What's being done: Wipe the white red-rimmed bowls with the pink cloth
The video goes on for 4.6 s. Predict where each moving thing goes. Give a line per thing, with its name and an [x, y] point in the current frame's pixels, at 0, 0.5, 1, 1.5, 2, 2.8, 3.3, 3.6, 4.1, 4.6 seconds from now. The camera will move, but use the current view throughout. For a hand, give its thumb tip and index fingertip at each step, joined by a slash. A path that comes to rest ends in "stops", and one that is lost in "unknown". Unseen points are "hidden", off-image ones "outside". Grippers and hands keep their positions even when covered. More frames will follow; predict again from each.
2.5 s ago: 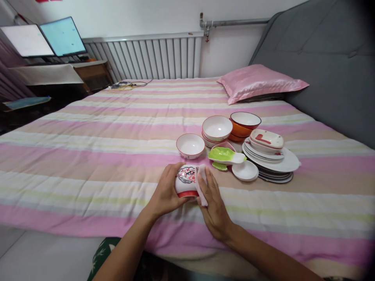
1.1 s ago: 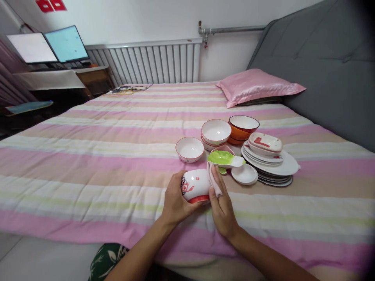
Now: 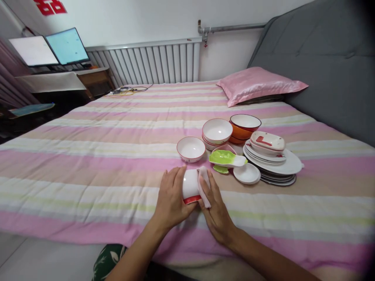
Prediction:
pink cloth: [204, 187] [207, 180] [199, 182] [218, 183] [199, 183] [201, 183] [202, 183] [205, 180] [203, 181] [211, 180]
left hand: [198, 198]/[188, 167] [203, 199]/[187, 174] [200, 195]/[190, 171] [207, 198]/[190, 171] [198, 196]/[194, 181] [206, 197]/[186, 167] [196, 198]/[190, 169] [200, 198]/[188, 175] [202, 198]/[194, 176] [204, 199]/[195, 174]
right hand: [201, 199]/[200, 178] [206, 200]/[193, 183] [200, 204]/[186, 186] [213, 193]/[219, 174] [200, 206]/[186, 188] unknown

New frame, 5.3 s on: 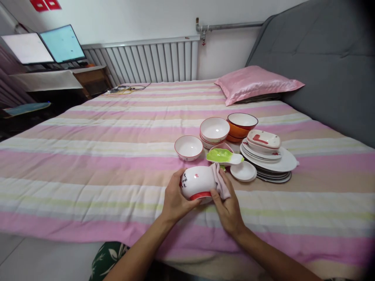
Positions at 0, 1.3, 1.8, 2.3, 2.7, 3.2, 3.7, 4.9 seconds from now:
white red-rimmed bowl with floral print: [198, 183] [199, 185] [199, 186] [199, 184] [199, 184] [193, 183] [193, 180] [190, 178]
pink cloth: [221, 181] [223, 177] [213, 179] [216, 178] [217, 174] [205, 175] [211, 176] [210, 181]
left hand: [200, 197]/[187, 170] [202, 197]/[187, 171] [205, 199]/[189, 172] [203, 197]/[188, 171] [202, 195]/[187, 170] [198, 194]/[188, 170] [199, 193]/[185, 168] [194, 188]/[180, 167]
right hand: [213, 189]/[221, 170] [233, 180]/[217, 170] [218, 186]/[202, 171] [226, 189]/[206, 168] [226, 183]/[211, 163] [207, 191]/[192, 182] [217, 192]/[204, 181] [214, 196]/[204, 186]

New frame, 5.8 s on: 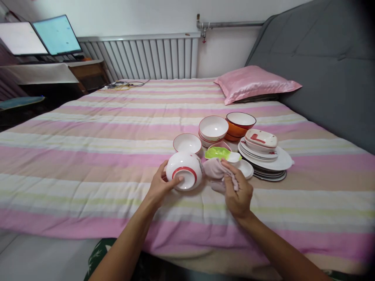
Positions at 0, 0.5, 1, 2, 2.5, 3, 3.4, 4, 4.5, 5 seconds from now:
white red-rimmed bowl with floral print: [184, 172] [190, 177] [186, 174] [193, 184] [195, 185] [197, 183] [196, 183] [195, 183] [199, 180] [200, 178]
pink cloth: [219, 173] [204, 169] [203, 174] [202, 174] [204, 172] [212, 175] [219, 169] [204, 173] [217, 169] [202, 180]
left hand: [184, 177]/[175, 161] [186, 176]/[185, 169] [180, 171]/[184, 172] [188, 173]/[189, 177] [181, 171]/[187, 182] [181, 173]/[185, 180] [181, 173]/[185, 180] [182, 180]/[185, 181] [197, 185]/[198, 175] [200, 200]/[201, 209]
right hand: [225, 176]/[222, 163] [207, 183]/[197, 170] [206, 197]/[193, 186] [199, 188]/[191, 174] [208, 183]/[199, 183] [216, 178]/[209, 179] [224, 167]/[219, 158] [208, 184]/[196, 171] [218, 172]/[212, 160] [197, 196]/[190, 178]

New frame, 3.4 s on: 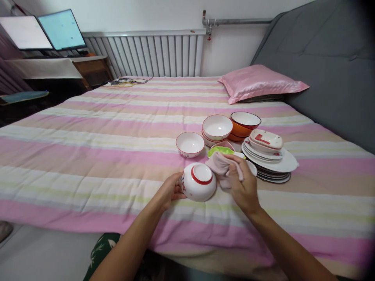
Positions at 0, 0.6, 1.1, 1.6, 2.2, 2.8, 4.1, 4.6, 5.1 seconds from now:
white red-rimmed bowl with floral print: [199, 182] [197, 182] [202, 178] [203, 177] [206, 182] [217, 179] [182, 167] [183, 169] [169, 162]
pink cloth: [223, 168] [207, 172] [221, 168] [205, 179] [219, 178] [240, 168] [219, 186] [217, 184] [217, 189]
left hand: [184, 171]/[188, 178] [185, 178]/[187, 180] [200, 183]/[201, 174] [203, 199]/[204, 208] [211, 211]/[218, 219] [198, 182]/[192, 170] [174, 169]/[174, 161] [175, 170]/[175, 164] [162, 165]/[162, 158]
right hand: [229, 166]/[223, 157] [211, 183]/[199, 169] [221, 171]/[216, 159] [200, 195]/[194, 177] [213, 184]/[209, 162] [232, 180]/[230, 156] [232, 163]/[218, 176] [215, 170]/[214, 170] [219, 173]/[210, 167]

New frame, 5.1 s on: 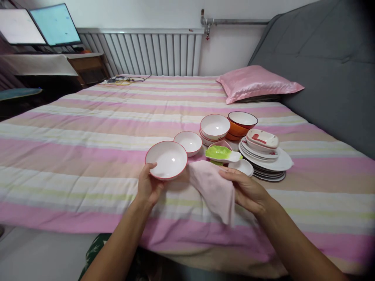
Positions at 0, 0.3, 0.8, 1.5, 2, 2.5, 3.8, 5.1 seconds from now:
white red-rimmed bowl with floral print: [166, 161] [159, 158] [157, 157] [147, 157] [183, 178] [183, 175] hidden [196, 175]
pink cloth: [214, 187] [214, 187] [210, 186] [200, 190] [210, 190] [194, 183] [202, 187] [204, 186]
left hand: [159, 164]/[160, 157] [153, 162]/[154, 156] [149, 162]/[151, 155] [138, 159]/[141, 153] [180, 170]/[180, 175] [185, 172]/[177, 165] unknown
right hand: [216, 172]/[208, 166] [222, 166]/[220, 162] [216, 180]/[213, 175] [207, 188]/[207, 179] [212, 183]/[213, 172] [192, 223]/[188, 194] [195, 209]/[186, 197] [197, 198]/[191, 190]

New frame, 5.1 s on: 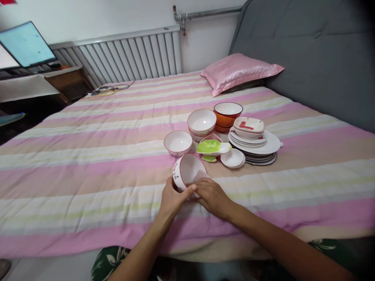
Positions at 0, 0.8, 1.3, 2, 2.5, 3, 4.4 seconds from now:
left hand: [194, 184]/[182, 176] [181, 185]/[182, 179] [196, 196]/[189, 175] [187, 184]/[190, 179] [191, 186]/[188, 177] [186, 181]/[189, 177] [191, 186]/[187, 176]
right hand: [193, 196]/[186, 190] [197, 194]/[190, 193] [198, 199]/[188, 196] [203, 209]/[189, 193] [194, 203]/[187, 199] [191, 210]/[187, 199] [190, 207]/[188, 196]

